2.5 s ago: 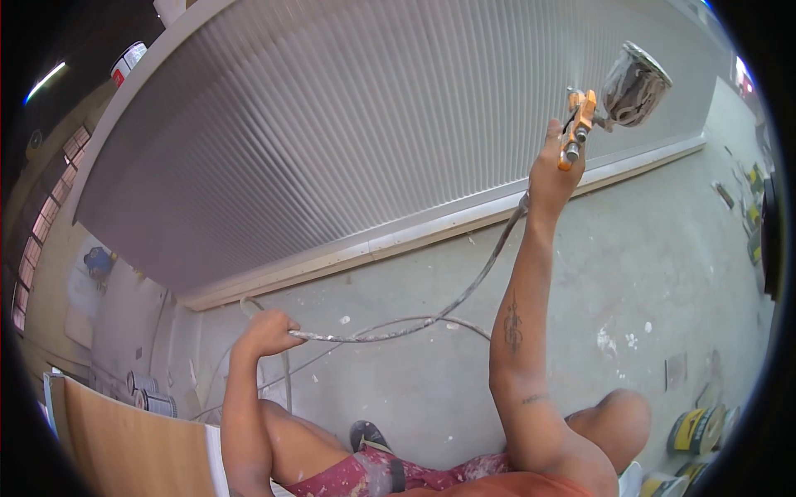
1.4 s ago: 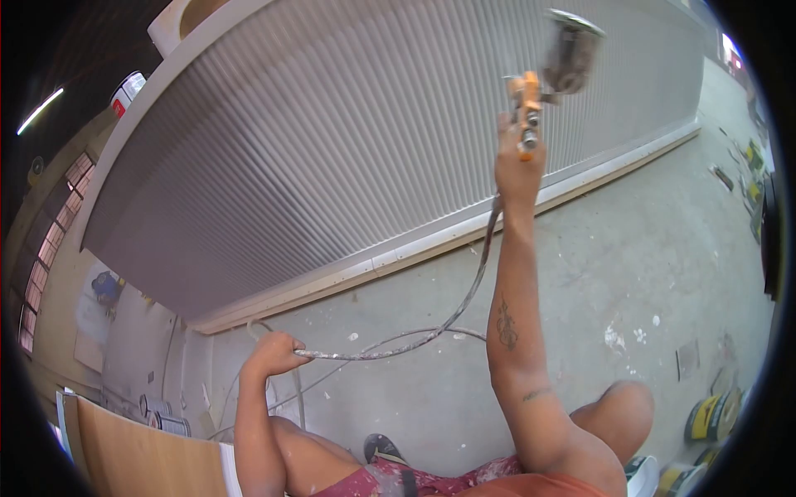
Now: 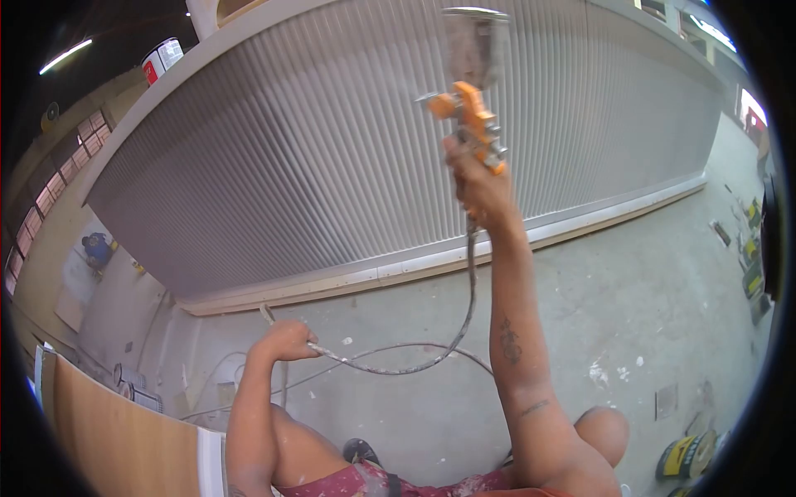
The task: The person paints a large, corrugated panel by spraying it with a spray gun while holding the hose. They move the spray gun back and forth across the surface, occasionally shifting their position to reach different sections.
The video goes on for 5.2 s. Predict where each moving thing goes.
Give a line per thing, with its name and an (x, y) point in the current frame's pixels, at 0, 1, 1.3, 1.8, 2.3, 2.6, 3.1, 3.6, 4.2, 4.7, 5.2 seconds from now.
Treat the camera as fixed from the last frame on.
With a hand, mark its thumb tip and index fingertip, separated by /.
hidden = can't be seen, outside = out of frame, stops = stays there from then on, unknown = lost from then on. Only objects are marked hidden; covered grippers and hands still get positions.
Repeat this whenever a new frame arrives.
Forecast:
orange spray gun with metal cup: (469, 107) (508, 88) (603, 104) (467, 76) (571, 81) (424, 77) (614, 81) (433, 53) (539, 53) (488, 46) (648, 87)
paint-spattered air hose: (410, 370) (418, 370) (427, 342) (412, 367) (429, 340) (412, 363) (430, 332) (411, 362) (420, 345) (414, 359) (427, 326)
right hand: (445, 143)/(451, 164) (478, 116)/(483, 136) (573, 117)/(570, 124) (439, 109)/(446, 127) (539, 98)/(536, 112) (408, 123)/(420, 141) (587, 84)/(580, 101) (413, 91)/(424, 112) (502, 75)/(501, 97) (457, 73)/(462, 92) (623, 87)/(604, 88)

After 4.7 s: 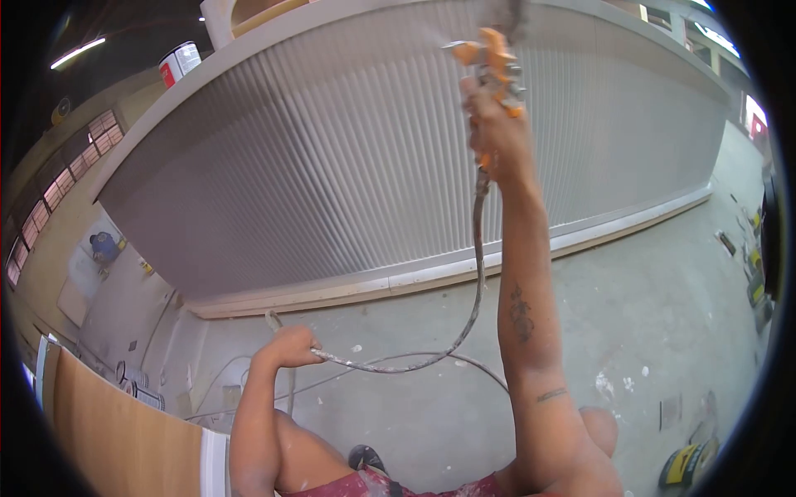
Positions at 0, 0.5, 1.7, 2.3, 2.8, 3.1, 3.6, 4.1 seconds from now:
orange spray gun with metal cup: (496, 57) (651, 95) (530, 87) (420, 132) (618, 134) (467, 131) (574, 132) (463, 145)
paint-spattered air hose: (420, 365) (434, 333) (424, 365) (420, 385) (443, 362) (418, 379) (431, 370) (415, 384)
right hand: (467, 83)/(471, 102) (627, 96)/(609, 98) (503, 111)/(505, 135) (400, 170)/(411, 188) (588, 142)/(579, 171) (456, 159)/(460, 181) (538, 146)/(534, 167) (451, 175)/(456, 195)

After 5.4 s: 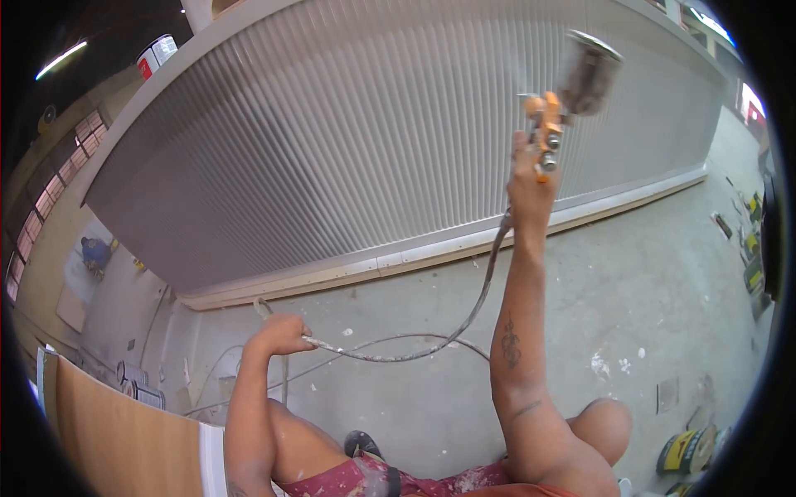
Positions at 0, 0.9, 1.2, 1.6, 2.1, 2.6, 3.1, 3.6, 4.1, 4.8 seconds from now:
orange spray gun with metal cup: (551, 119) (537, 130) (540, 134) (411, 153) (586, 138) (454, 145) (525, 144) (501, 144) (497, 147) (511, 151)
paint-spattered air hose: (420, 355) (419, 359) (414, 349) (405, 379) (422, 342) (403, 379) (403, 356) (405, 371) (402, 366) (375, 380)
right hand: (519, 136)/(516, 158) (509, 150)/(507, 170) (508, 155)/(502, 172) (392, 190)/(402, 205) (556, 150)/(549, 160) (429, 180)/(435, 198) (496, 166)/(494, 176) (475, 167)/(473, 185) (473, 175)/(471, 189) (489, 174)/(486, 195)

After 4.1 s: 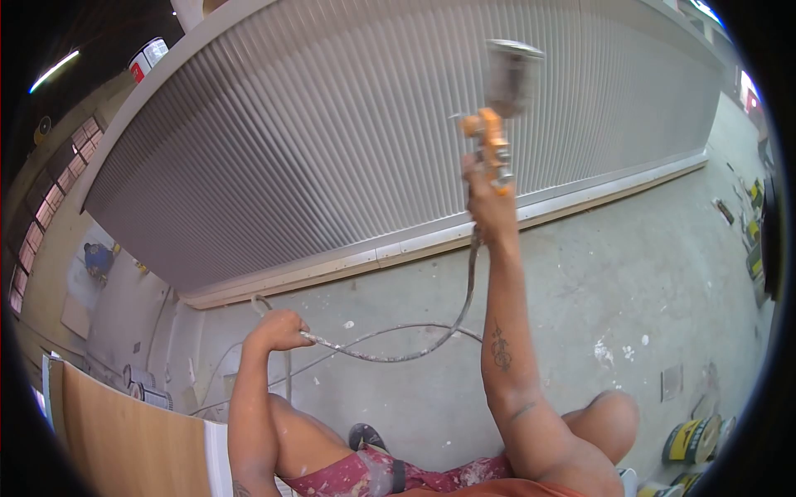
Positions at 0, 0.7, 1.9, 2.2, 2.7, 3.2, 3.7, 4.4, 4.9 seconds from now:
orange spray gun with metal cup: (491, 132) (506, 135) (367, 252) (444, 302) (562, 336) (569, 328) (557, 329) (564, 331) (567, 329)
paint-spattered air hose: (405, 358) (380, 372) (440, 406) (438, 439) (432, 365) (448, 361) stops
left hand: (312, 344)/(297, 339) (315, 347)/(302, 342) (369, 420)/(380, 402) (376, 401)/(393, 383) (374, 331)/(372, 331) (329, 314)/(327, 315) (318, 307)/(317, 310) stops
right hand: (467, 161)/(466, 176) (483, 160)/(481, 181) (374, 284)/(381, 285) (441, 330)/(450, 328) (574, 369)/(576, 363) (582, 361)/(576, 354) (573, 362)/(565, 352) (582, 360)/(571, 353) (584, 359)/(574, 351)

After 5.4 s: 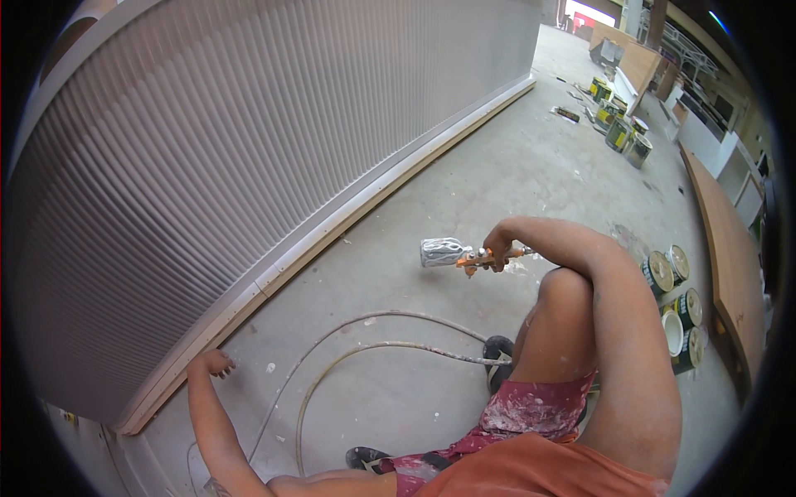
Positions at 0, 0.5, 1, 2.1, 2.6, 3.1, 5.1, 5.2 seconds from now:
orange spray gun with metal cup: (470, 258) (469, 257) (470, 256) (470, 256) (471, 257) (468, 256) outside outside
paint-spattered air hose: (383, 344) (383, 344) (383, 344) (383, 344) (383, 344) (383, 344) (311, 354) (304, 396)
right hand: (499, 273)/(488, 271) (499, 273)/(487, 270) (500, 274)/(488, 269) (499, 274)/(493, 268) (500, 272)/(497, 267) (497, 274)/(491, 267) outside/(415, 14) outside

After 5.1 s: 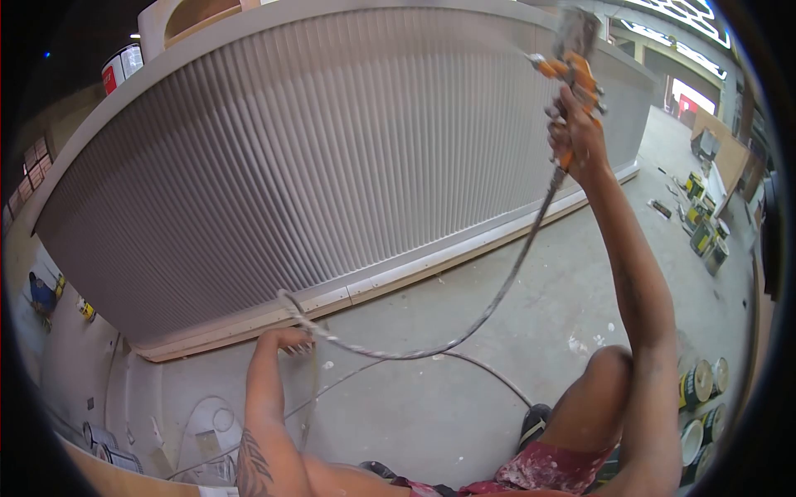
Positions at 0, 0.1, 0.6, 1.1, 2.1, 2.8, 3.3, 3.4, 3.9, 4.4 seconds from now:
orange spray gun with metal cup: (572, 70) (555, 49) (508, 32) (545, 35) (424, 26) (637, 67) (634, 71) (639, 74) (632, 88) (657, 85)
paint-spattered air hose: (404, 355) (384, 386) (378, 397) (378, 386) (378, 419) (428, 338) (445, 336) (447, 317) (405, 355) (427, 370)
right hand: (565, 89)/(559, 107) (547, 67)/(537, 86) (496, 49)/(490, 72) (519, 47)/(512, 63) (401, 48)/(411, 90) (612, 71)/(611, 91) (618, 77)/(612, 89) (619, 79)/(614, 91) (612, 92)/(606, 105) (642, 98)/(641, 122)

